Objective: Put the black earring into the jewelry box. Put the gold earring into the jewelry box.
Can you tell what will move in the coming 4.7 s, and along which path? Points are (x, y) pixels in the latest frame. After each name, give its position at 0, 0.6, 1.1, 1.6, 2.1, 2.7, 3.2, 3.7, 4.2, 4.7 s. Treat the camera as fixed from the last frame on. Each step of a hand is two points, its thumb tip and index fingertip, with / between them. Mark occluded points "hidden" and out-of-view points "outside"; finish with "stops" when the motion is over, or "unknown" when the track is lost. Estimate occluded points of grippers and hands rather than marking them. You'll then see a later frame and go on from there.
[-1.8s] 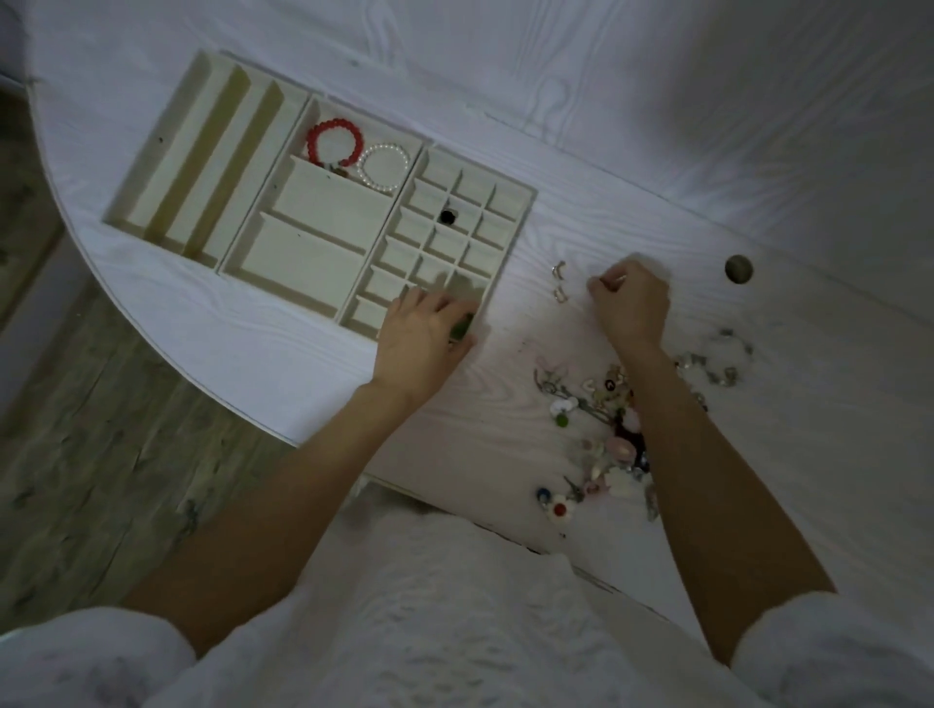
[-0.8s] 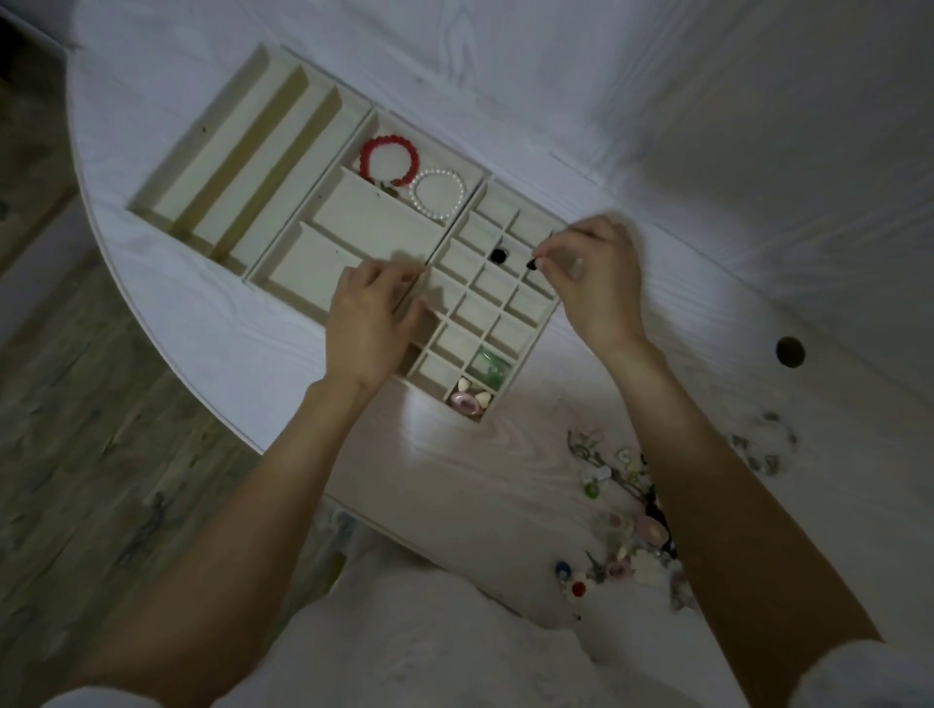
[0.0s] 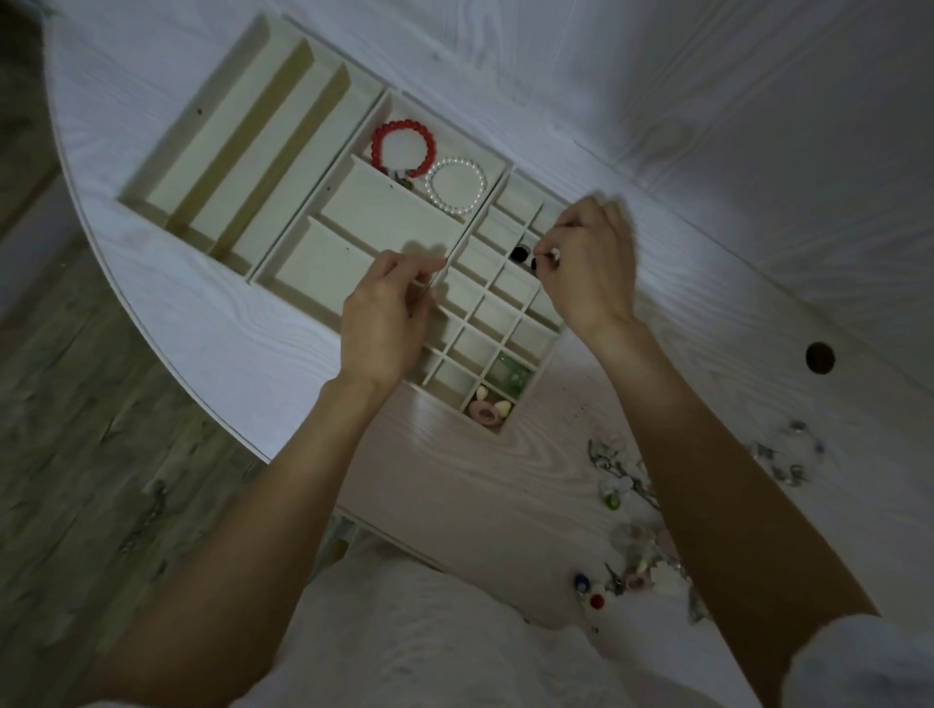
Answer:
gold earring: (634, 340) (634, 340) (634, 340) (634, 340) (634, 340) (634, 340) (558, 270) (557, 275) (557, 273) (559, 281)
right hand: (545, 246)/(541, 245) (548, 239)/(546, 240) (548, 241)/(546, 233) (628, 324)/(635, 310) (638, 300)/(642, 288) (595, 274)/(587, 262) (578, 268)/(571, 269) (570, 268)/(568, 261) (572, 256)/(567, 254) (569, 275)/(567, 270)

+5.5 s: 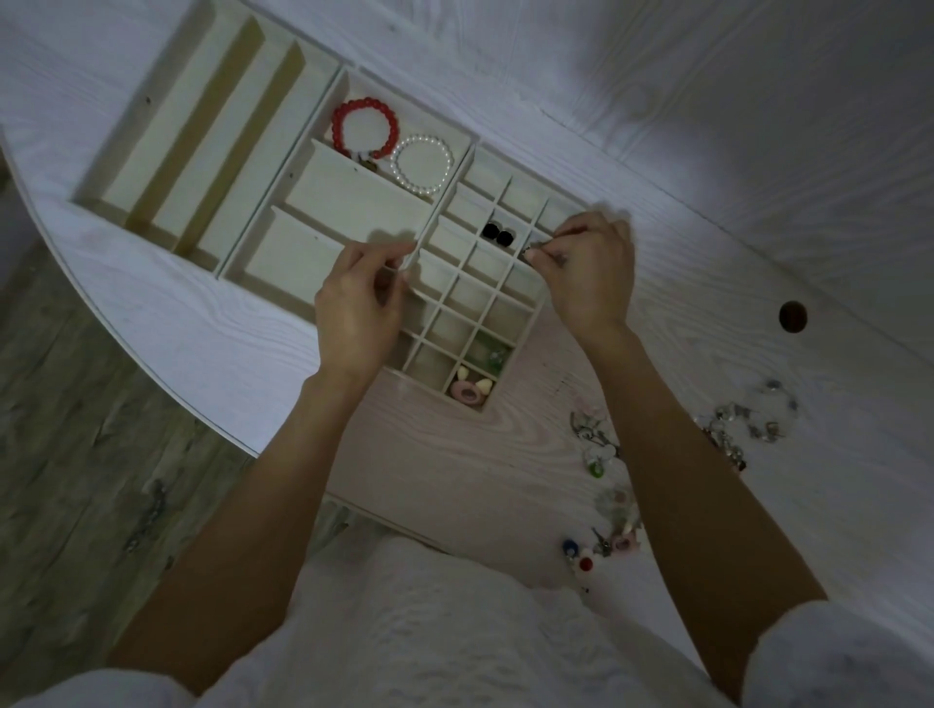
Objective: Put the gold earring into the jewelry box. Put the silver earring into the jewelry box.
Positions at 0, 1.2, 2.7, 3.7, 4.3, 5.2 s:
left hand: (401, 271)/(406, 241) (398, 272)/(407, 241) (403, 272)/(406, 245) (404, 272)/(408, 240) (450, 293)/(442, 262) (482, 393)/(514, 351)
right hand: (527, 243)/(535, 252) (568, 231)/(568, 223) (548, 247)/(555, 247) (548, 241)/(550, 241) (601, 320)/(591, 297) (607, 422)/(609, 402)

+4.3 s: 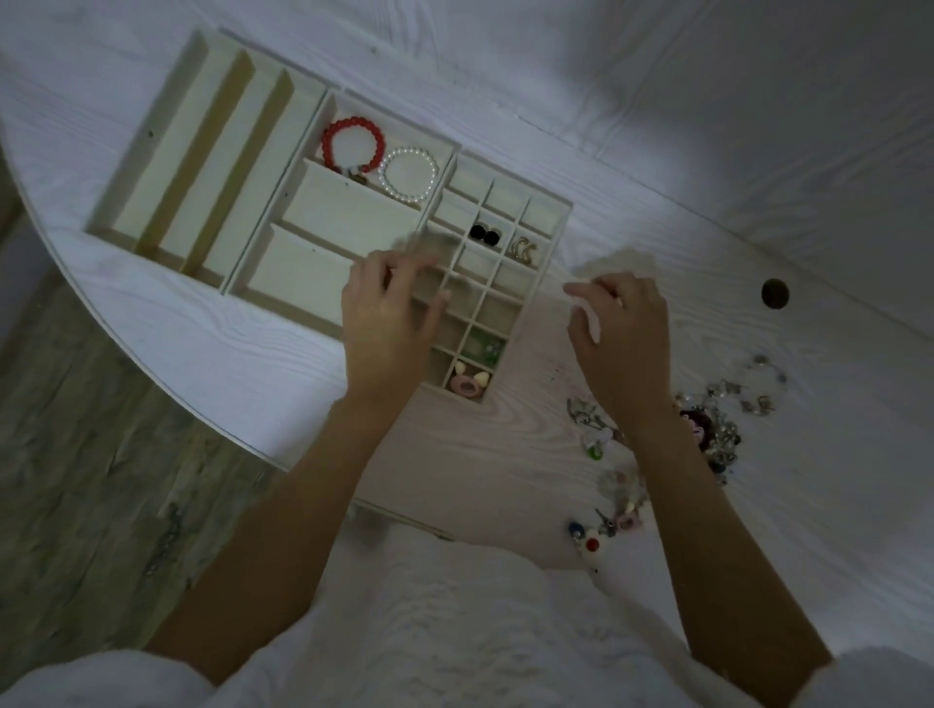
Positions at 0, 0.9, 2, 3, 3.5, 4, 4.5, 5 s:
silver earring with pale pink bead: hidden (568, 385) hidden (529, 303) (574, 342) (624, 405) (578, 374) (512, 282)
left hand: (439, 290)/(429, 263) (478, 383)/(505, 342) (480, 401)/(496, 379) (465, 317)/(459, 296) (557, 358)/(569, 317) (622, 406)/(641, 392) (565, 378)/(570, 369) (499, 289)/(499, 261)
right hand: (583, 304)/(573, 284) (599, 402)/(600, 384) (618, 372)/(615, 369) (529, 296)/(523, 299) (582, 347)/(578, 321) (623, 413)/(645, 383) (602, 374)/(600, 371) (534, 280)/(527, 275)

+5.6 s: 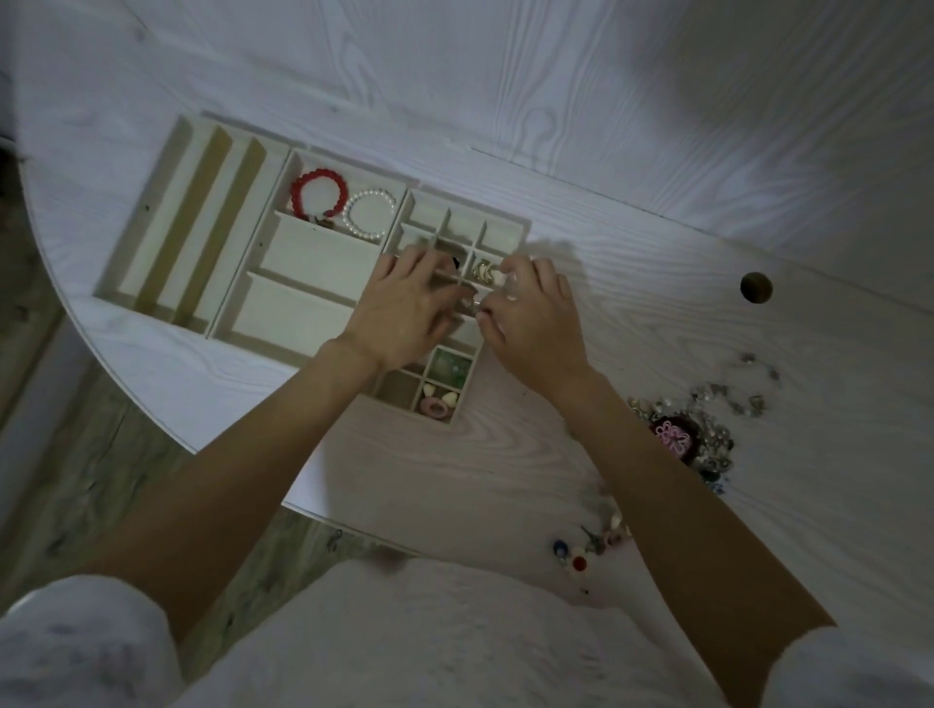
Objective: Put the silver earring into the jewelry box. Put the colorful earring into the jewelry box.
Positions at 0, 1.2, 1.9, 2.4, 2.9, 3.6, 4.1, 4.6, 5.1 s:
thin silver earring: hidden hidden (537, 361) (463, 298) (478, 298) (474, 307) (468, 302) (479, 304) hidden
left hand: (454, 315)/(459, 298) (466, 378)/(469, 360) (464, 379)/(470, 357) (443, 320)/(447, 306) (443, 318)/(454, 306) (452, 314)/(460, 304) (438, 311)/(449, 298) (435, 313)/(450, 297) (447, 320)/(474, 303)
right hand: (487, 306)/(493, 316) (611, 445)/(625, 430) (536, 338)/(540, 340) (467, 284)/(475, 275) (499, 309)/(491, 299) (489, 293)/(491, 306) (473, 300)/(478, 305) (497, 290)/(498, 296) (498, 298)/(487, 297)

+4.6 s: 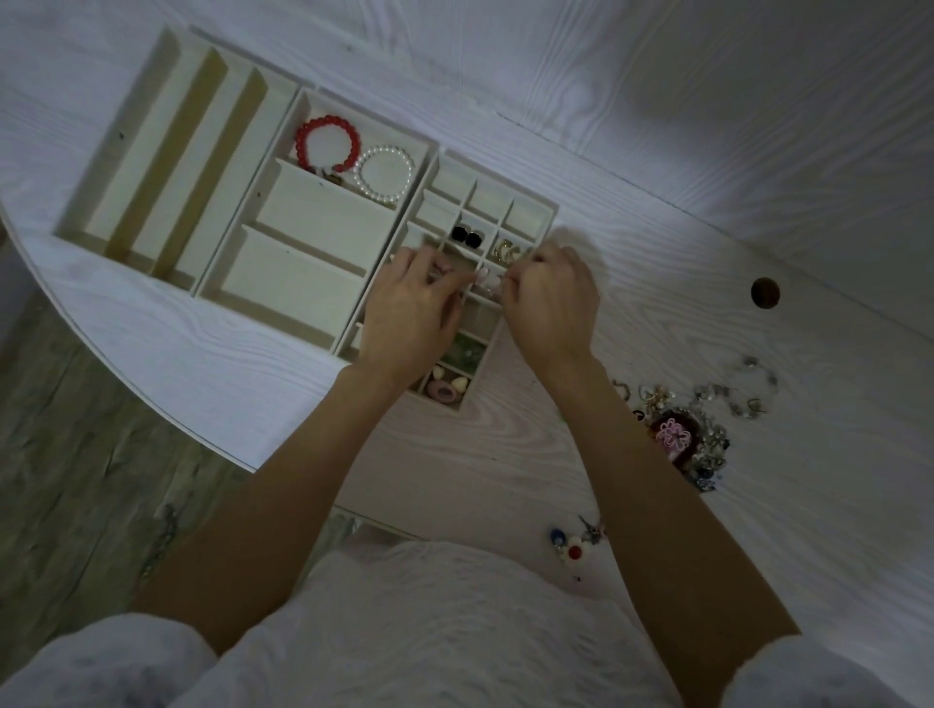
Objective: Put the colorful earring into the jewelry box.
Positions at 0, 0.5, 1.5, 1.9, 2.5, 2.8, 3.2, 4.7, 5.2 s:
colorful green and white earring: (570, 409) (570, 409) (570, 409) (570, 409) (570, 409) (570, 409) (566, 406) (482, 320) (472, 315)
left hand: (452, 291)/(467, 274) (465, 300)/(491, 283) (479, 300)/(484, 289) (480, 302)/(490, 288) (473, 296)/(477, 286) (500, 339)/(490, 311) (539, 401)/(534, 375) (459, 306)/(472, 300) (458, 319)/(461, 309)
right hand: (517, 271)/(516, 278) (520, 281)/(506, 278) (544, 288)/(536, 289) (552, 287)/(534, 290) (539, 295)/(521, 297) (581, 353)/(571, 334) (581, 408)/(586, 401) (502, 318)/(500, 320) (485, 330)/(500, 327)

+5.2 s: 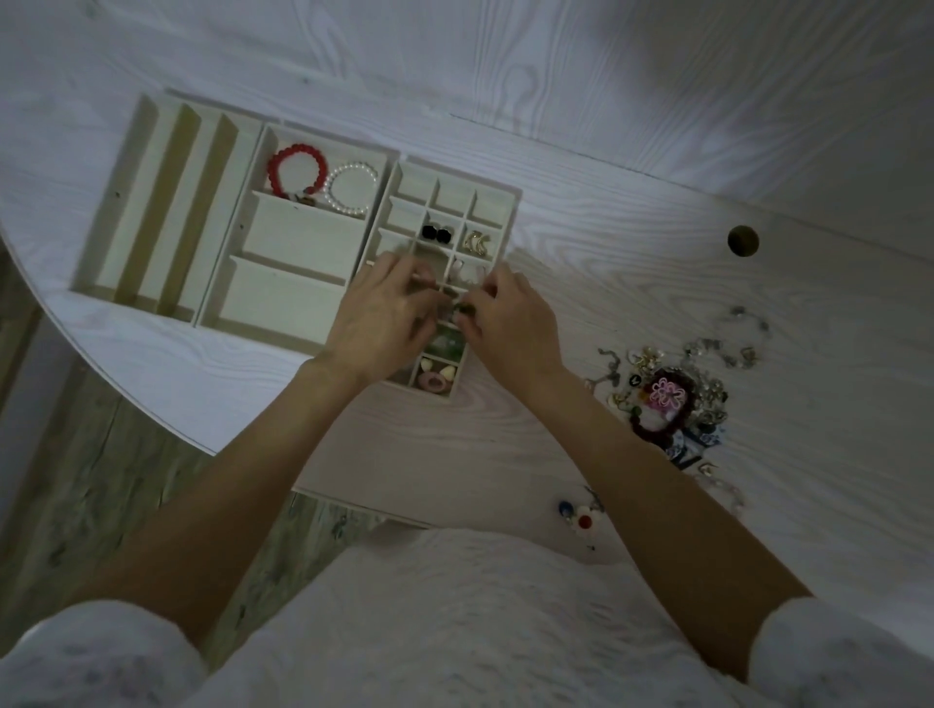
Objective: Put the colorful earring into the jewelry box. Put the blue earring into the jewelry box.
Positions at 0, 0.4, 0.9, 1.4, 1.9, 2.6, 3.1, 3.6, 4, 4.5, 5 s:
blue earring with white flower: hidden hidden hidden hidden hidden (616, 442) (589, 411) (555, 399) (419, 378) (394, 366) (394, 364)
left hand: (434, 311)/(439, 302) (429, 312)/(435, 309) (421, 317)/(435, 295) (428, 319)/(442, 302) (456, 373)/(460, 337) (448, 366)/(457, 332) (449, 367)/(458, 332) (505, 392)/(505, 365) (397, 374)/(401, 372) (350, 375)/(374, 357) (356, 399)/(374, 366)
right hand: (465, 318)/(480, 314) (467, 320)/(475, 323) (475, 327)/(483, 328) (469, 335)/(472, 327) (643, 432)/(657, 408) (642, 430)/(644, 392) (602, 442)/(601, 415) (557, 400)/(546, 371) (433, 379)/(438, 375) (426, 355)/(408, 330) (416, 353)/(404, 344)

